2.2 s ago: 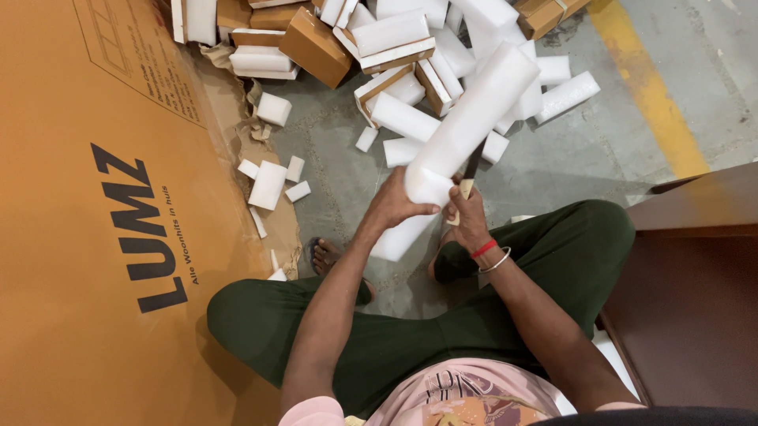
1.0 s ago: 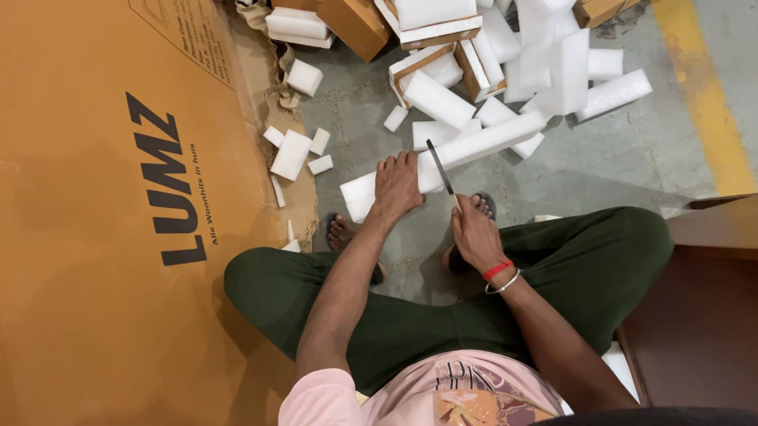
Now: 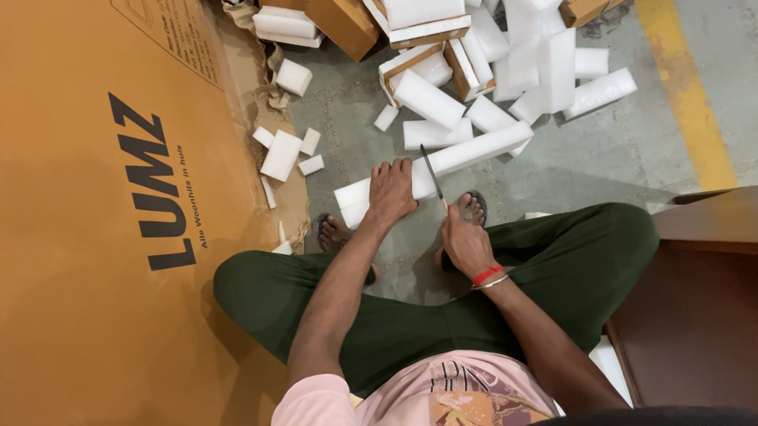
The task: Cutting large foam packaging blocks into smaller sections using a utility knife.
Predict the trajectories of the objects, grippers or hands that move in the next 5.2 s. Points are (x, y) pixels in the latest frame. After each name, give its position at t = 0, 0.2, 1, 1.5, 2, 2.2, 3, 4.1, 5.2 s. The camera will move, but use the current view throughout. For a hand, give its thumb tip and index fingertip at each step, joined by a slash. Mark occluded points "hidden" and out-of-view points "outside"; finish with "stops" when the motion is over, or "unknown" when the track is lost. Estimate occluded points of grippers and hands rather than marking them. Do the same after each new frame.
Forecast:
knife with taped pale handle: (437, 185) (438, 185) (441, 202) (439, 217) (431, 225) (430, 225) (474, 168) (445, 169) (527, 142)
white rectangular foam block: (387, 199) (390, 201) (394, 210) (391, 214) (383, 215) (372, 205) (421, 219) (424, 213) (501, 185)
medium white foam strip: (434, 163) (436, 166) (436, 179) (431, 186) (379, 199) (366, 193) (445, 210) hidden hidden
short white foam section: hidden hidden hidden hidden (463, 185) (463, 185) (463, 185) (463, 185) (462, 151)
left hand: (408, 199)/(408, 168) (409, 199)/(411, 172) (414, 211)/(416, 183) (412, 216)/(411, 184) (404, 217)/(404, 185) (398, 210)/(390, 174) (429, 202)/(425, 173) (433, 212)/(427, 192) (420, 213)/(408, 184)
right hand: (445, 216)/(458, 200) (446, 224)/(454, 212) (449, 231)/(455, 220) (446, 242)/(453, 234) (438, 242)/(445, 236) (442, 242)/(448, 236) (451, 196)/(455, 195) (443, 208)/(447, 187) (523, 177)/(543, 159)

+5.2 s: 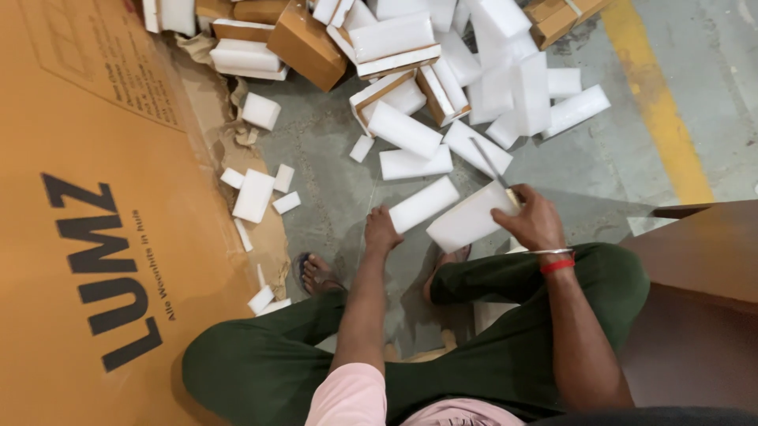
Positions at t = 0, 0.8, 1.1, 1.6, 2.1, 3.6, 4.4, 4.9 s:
knife with taped pale handle: (495, 173) (505, 157) (506, 159) (505, 165) (512, 171) (506, 175) (512, 172) (513, 173)
white rectangular foam block: (471, 219) (440, 205) (439, 203) (438, 207) (444, 212) (436, 205) (436, 203) (438, 199)
short white foam section: (424, 204) hidden hidden hidden hidden (383, 308) (373, 298) hidden
left hand: (395, 239)/(380, 209) (390, 249)/(392, 190) (391, 250)/(391, 190) (394, 251)/(394, 197) (402, 258)/(408, 209) (375, 209)/(379, 173) (380, 204)/(389, 182) (409, 246)/(377, 175)
right hand: (493, 212)/(512, 189) (494, 183)/(492, 177) (492, 183)/(491, 177) (488, 185)/(490, 181) (493, 187)/(494, 182) (489, 186)/(491, 181) (495, 186)/(497, 177) (496, 187)/(498, 176)

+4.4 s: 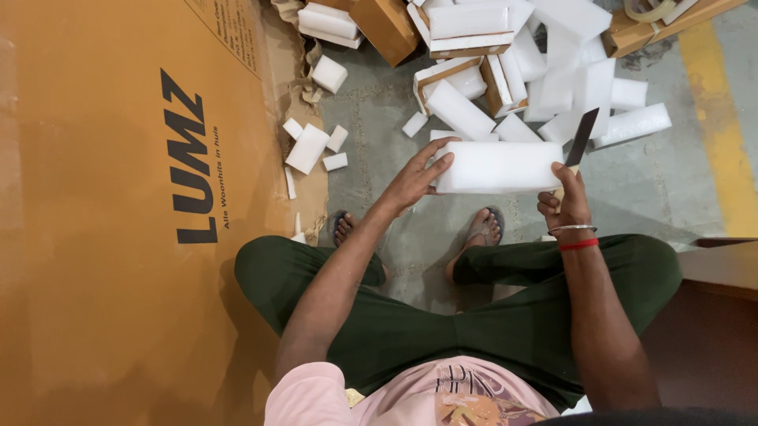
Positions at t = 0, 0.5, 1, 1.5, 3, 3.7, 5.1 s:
knife with taped pale handle: (574, 156) (575, 157) (583, 153) (588, 138) (457, 177) (454, 183) (447, 174)
white rectangular foam block: (497, 172) (501, 167) (506, 166) (491, 185) (400, 188) stops
short white foam section: (497, 149) hidden hidden hidden (398, 171) (400, 164) (393, 168)
left hand: (452, 156)/(459, 142) (469, 200)/(450, 133) (469, 199)/(456, 135) (442, 210)/(437, 166) (427, 200)/(419, 156) (429, 191)/(422, 145) (426, 184)/(420, 149)
right hand: (556, 166)/(557, 162) (557, 166)/(558, 161) (562, 167)/(561, 156) (538, 175)/(564, 156) (467, 213)/(473, 201) (468, 229)/(471, 204) (455, 197)/(457, 182)

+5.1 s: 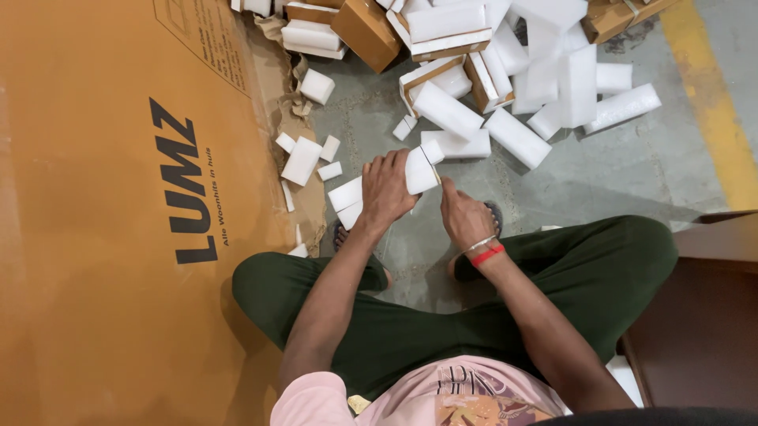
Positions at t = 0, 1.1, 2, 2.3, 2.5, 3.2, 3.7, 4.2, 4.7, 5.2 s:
knife with taped pale handle: (436, 175) (455, 149) (495, 157) (498, 188) (442, 160) (455, 181) (552, 85) (683, 107) (609, 274) (576, 316)
white rectangular foam block: (385, 193) (362, 175) (375, 173) (301, 128) (331, 136) (417, 206) (407, 196) (412, 203) (419, 215) (413, 215)
medium white foam strip: hidden hidden hidden hidden hidden (441, 202) (526, 55) hidden hidden hidden
small white foam offcut: (434, 151) (434, 151) (477, 175) (490, 178) (318, 227) stops
left hand: (416, 186)/(407, 152) (396, 186)/(380, 136) (402, 190)/(377, 131) (314, 120)/(270, 95) (330, 129)/(285, 100) (424, 174)/(406, 179) (412, 170)/(397, 165) (416, 180)/(404, 163) (422, 192)/(424, 160) (416, 191)/(420, 174)
right hand: (446, 197)/(446, 182) (448, 195)/(451, 178) (467, 186)/(476, 182) (482, 186)/(481, 191) (424, 196)/(426, 180) (442, 205)/(444, 205) (546, 80)/(535, 91) (643, 143)/(648, 130) (584, 297)/(594, 287) (549, 353)/(579, 334)

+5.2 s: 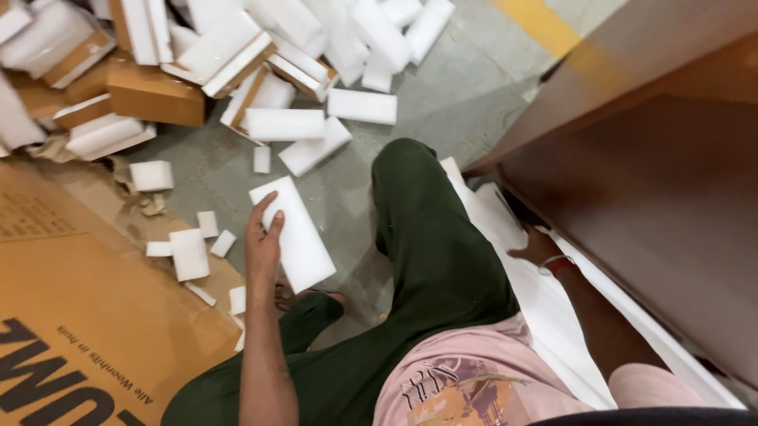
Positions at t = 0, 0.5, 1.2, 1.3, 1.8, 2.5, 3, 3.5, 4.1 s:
knife with taped pale handle: (512, 208) (511, 176) (511, 97) (494, 93) (380, 145) (355, 161) (348, 162) (338, 111) (292, 135)
white rectangular foam block: (293, 234) (294, 224) (272, 209) (270, 210) (263, 209) (256, 236) (246, 262) (259, 233) (272, 178)
long white foam strip: (533, 290) (525, 257) (442, 220) (404, 262) outside (43, 314) (250, 216) (271, 209) (277, 215)
left hand: (279, 212)/(273, 192) (285, 203)/(292, 192) (276, 181)/(274, 176) (275, 179)/(273, 176) (251, 175)/(257, 174) (231, 189)/(255, 201) (254, 223)/(255, 224) (292, 226)/(268, 210) (306, 227)/(278, 209)
right hand: (507, 254)/(523, 221) (518, 236)/(529, 196) (521, 141)/(522, 100) (504, 133)/(503, 97) (416, 185)/(415, 134) (396, 150)/(332, 122) (382, 167)/(341, 131) (345, 146)/(337, 124) (299, 166)/(287, 126)

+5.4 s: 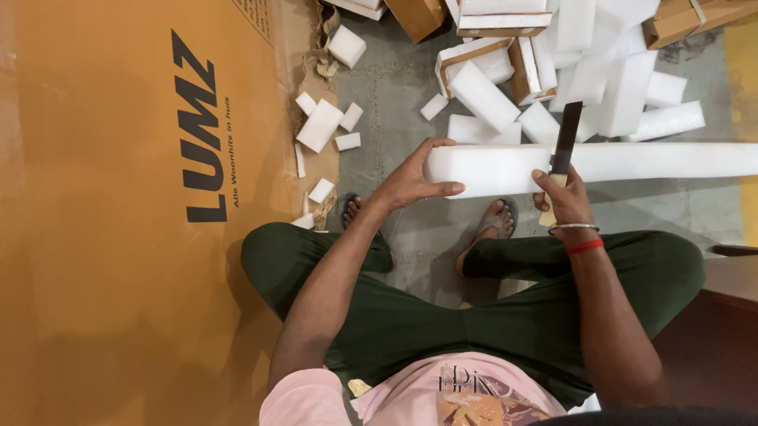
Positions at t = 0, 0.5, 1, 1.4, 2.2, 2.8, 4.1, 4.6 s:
knife with taped pale handle: (561, 159) (555, 158) (550, 158) (569, 155) (556, 156) (526, 207) (497, 218) (523, 195)
white rectangular foam block: (489, 172) (486, 171) (482, 169) (479, 166) (475, 162) (508, 177) (471, 195) (429, 193)
long white foam strip: (622, 161) (619, 160) (616, 161) (640, 160) (640, 156) (680, 129) (668, 148) (614, 149)
left hand: (459, 192)/(451, 143) (457, 191)/(449, 142) (457, 176)/(445, 143) (450, 163)/(441, 144) (445, 159)/(433, 142) (475, 204)/(477, 151) (515, 203)/(496, 177) (456, 202)/(455, 161)
right hand: (534, 173)/(543, 161) (530, 175)/(538, 162) (525, 171)/(534, 160) (532, 164)/(545, 163) (528, 167)/(536, 164) (567, 183)/(534, 176) (523, 190)/(510, 191) (509, 216)/(506, 207)

